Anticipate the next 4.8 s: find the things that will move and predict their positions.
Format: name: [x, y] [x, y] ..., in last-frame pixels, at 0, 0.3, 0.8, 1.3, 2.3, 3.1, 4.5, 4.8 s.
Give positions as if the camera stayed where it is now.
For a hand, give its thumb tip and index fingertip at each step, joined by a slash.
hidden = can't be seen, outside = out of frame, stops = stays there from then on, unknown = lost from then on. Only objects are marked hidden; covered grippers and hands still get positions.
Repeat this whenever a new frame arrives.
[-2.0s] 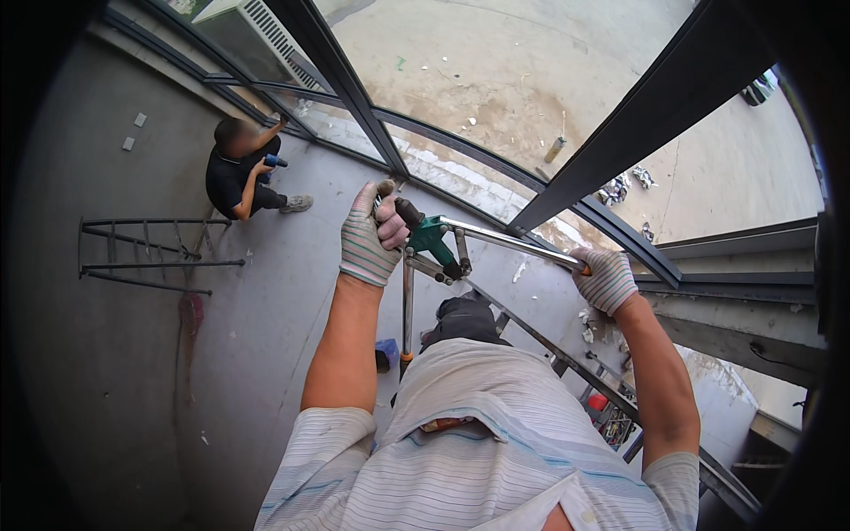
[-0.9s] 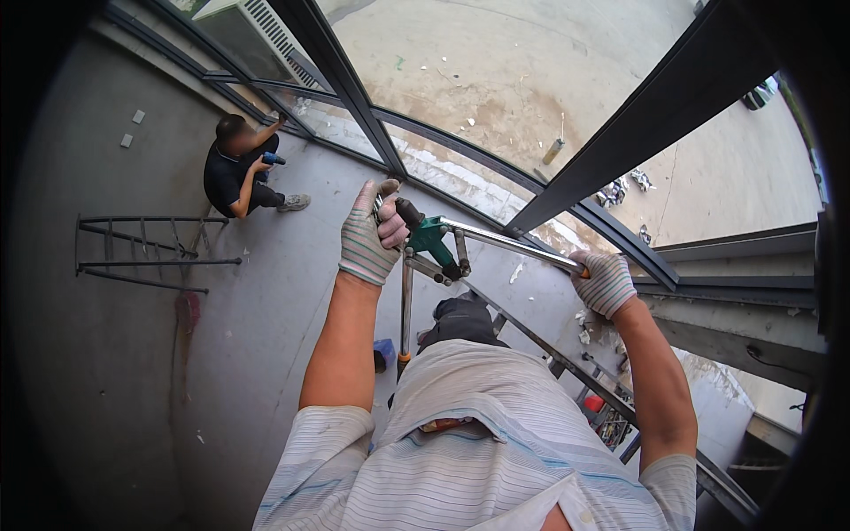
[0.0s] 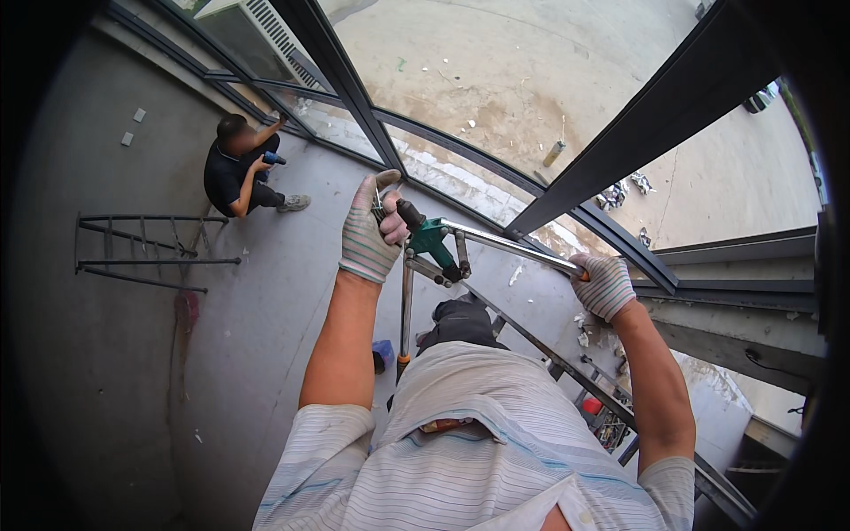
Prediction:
long-handled green rivet tool: [429, 238] [429, 238] [430, 237] [433, 237] [441, 237] [458, 236] [446, 243] [448, 243]
small metal blind rivet: [379, 200] [382, 196] [385, 188] [398, 188] [411, 194] hidden hidden [417, 207]
left hand: [369, 178]/[394, 174] [372, 172]/[398, 171] [371, 157]/[405, 160] [388, 154]/[423, 161] [400, 174]/[422, 181] [425, 187]/[446, 198] [419, 189]/[408, 209] [424, 190]/[413, 204]
right hand: [577, 275]/[572, 262] [578, 275]/[572, 261] [580, 276]/[574, 263] [579, 274]/[575, 261] [592, 268]/[588, 256] [628, 243]/[632, 238] [619, 243]/[621, 237] [620, 236]/[628, 237]

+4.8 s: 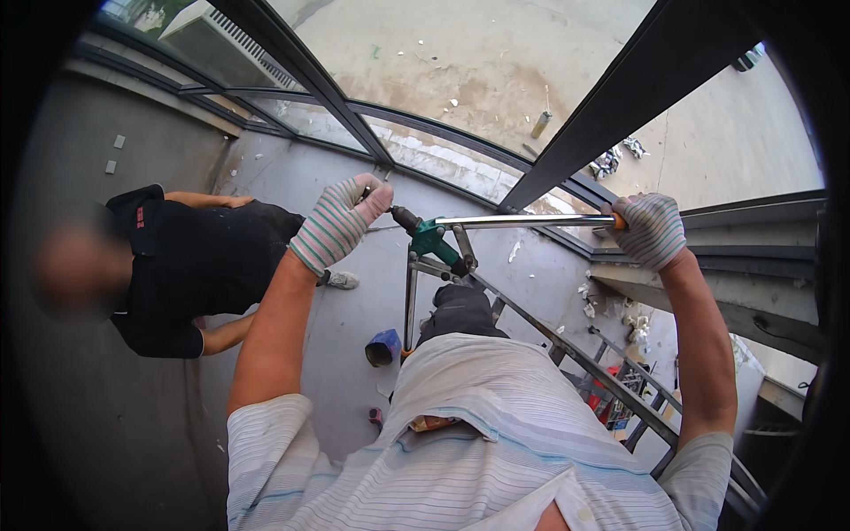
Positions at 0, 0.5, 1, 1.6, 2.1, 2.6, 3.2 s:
long-handled green rivet tool: [428, 239] [438, 247] [442, 243] [465, 126] outside hidden hidden
small metal blind rivet: [388, 208] [396, 218] [402, 204] [431, 66] hidden hidden hidden
left hand: [392, 190]/[384, 205] [403, 201]/[394, 207] [388, 188]/[398, 200] [376, 281]/[391, 300] [308, 155]/[329, 185] outside/[399, 43] outside
right hand: [611, 215]/[619, 216] [616, 226]/[622, 224] [615, 224]/[623, 228] [623, 205]/[631, 205] [697, 205]/[700, 217] [789, 222]/[782, 240] unknown

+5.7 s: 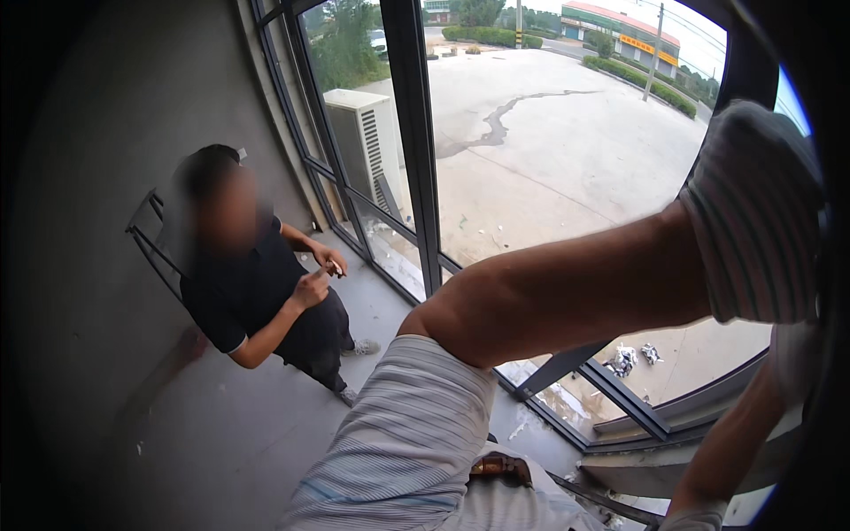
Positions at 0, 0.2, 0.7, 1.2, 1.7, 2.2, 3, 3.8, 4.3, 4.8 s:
long-handled green rivet tool: hidden hidden [786, 147] hidden hidden hidden [586, 346] [500, 365] [478, 365] [479, 364]

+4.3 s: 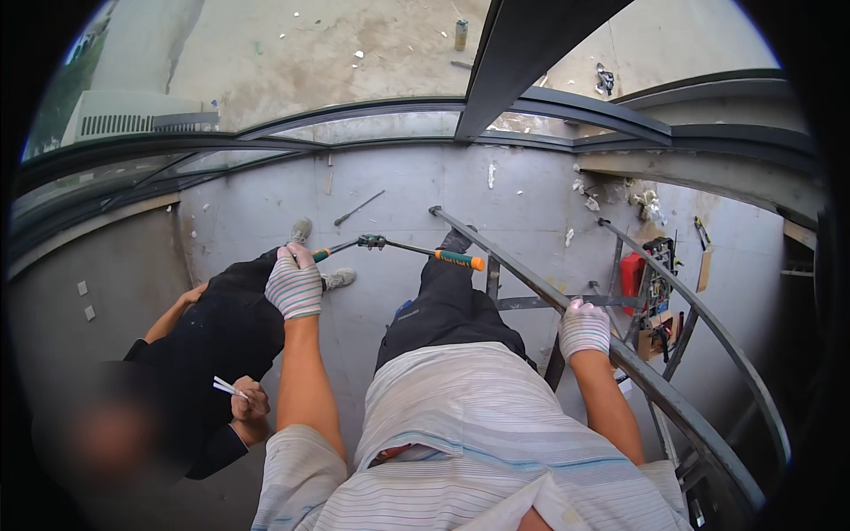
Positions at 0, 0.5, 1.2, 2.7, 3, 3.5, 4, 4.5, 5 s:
long-handled green rivet tool: [372, 242] [375, 225] [347, 227] [307, 292] [302, 276] [277, 250] [291, 269] [277, 282] [272, 289]
left hand: [294, 244]/[294, 257] [296, 222]/[296, 232] [288, 219]/[288, 223] [269, 301]/[267, 303] [272, 345]/[263, 343] [269, 353]/[261, 351] [263, 356]/[266, 353] [267, 352]/[260, 351] [267, 349]/[258, 349]
right hand: [575, 312]/[580, 306] [559, 317]/[579, 314] [574, 302]/[603, 309] [367, 278]/[375, 286] [347, 280]/[352, 286] [359, 279]/[369, 280] [388, 260]/[401, 264] [359, 291]/[371, 293] [342, 299]/[354, 293]

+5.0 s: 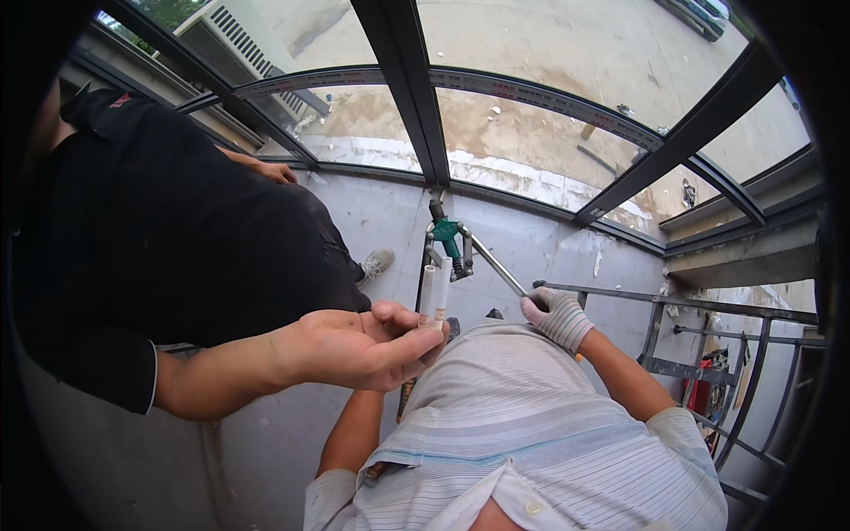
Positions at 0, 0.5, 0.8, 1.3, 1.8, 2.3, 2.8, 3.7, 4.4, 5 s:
long-handled green rivet tool: [445, 232] [430, 269] [422, 292] [413, 315] [374, 368] [340, 399] [300, 431] [230, 436] [211, 402] [168, 325]
white cigarette: [442, 289] [442, 289] [462, 298] [523, 278] [429, 474] [449, 512] [388, 468] stops
left hand: [411, 321]/[391, 314] [422, 355]/[420, 339] [433, 363]/[427, 347] [429, 384]/[430, 400] [400, 425]/[405, 437] [376, 444]/[385, 456] [353, 469]/[368, 474] [292, 497]/[301, 507] [250, 452]/[251, 457] [193, 363]/[200, 363]
right hand: [523, 303]/[529, 305] [466, 307]/[443, 296] [456, 314]/[445, 311] [507, 292]/[498, 295] outside outside [327, 407]/[313, 382] [275, 403]/[293, 396] [219, 335]/[229, 324] [204, 360]/[207, 362]

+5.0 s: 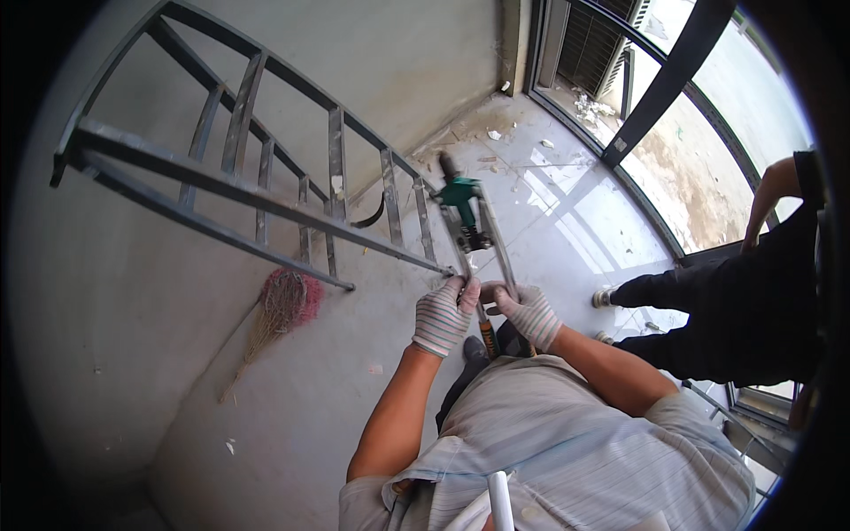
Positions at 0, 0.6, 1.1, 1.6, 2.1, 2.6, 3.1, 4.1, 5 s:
long-handled green rivet tool: [460, 195] [582, 97] [596, 143] [619, 149] [641, 143] [640, 147] [646, 160] [657, 179] [647, 127]
grey metal stepladder: [272, 179] [289, 184] [322, 204] [335, 205] [378, 191] [412, 181] [453, 180] [511, 167] [513, 78]
left hand: [476, 283]/[466, 283] [396, 222]/[396, 241] [400, 217]/[384, 229] [399, 215]/[385, 223] [462, 203]/[448, 212] [489, 191]/[475, 199] [524, 199]/[509, 206] [567, 196]/[555, 204] [561, 66]/[555, 78]
right hand: [494, 291]/[482, 292] [579, 173]/[569, 164] [605, 188]/[600, 185] [637, 179]/[636, 184] [665, 176]/[662, 177] [667, 176]/[664, 179] [680, 186]/[677, 188] [692, 203]/[690, 205] [686, 162]/[682, 163]

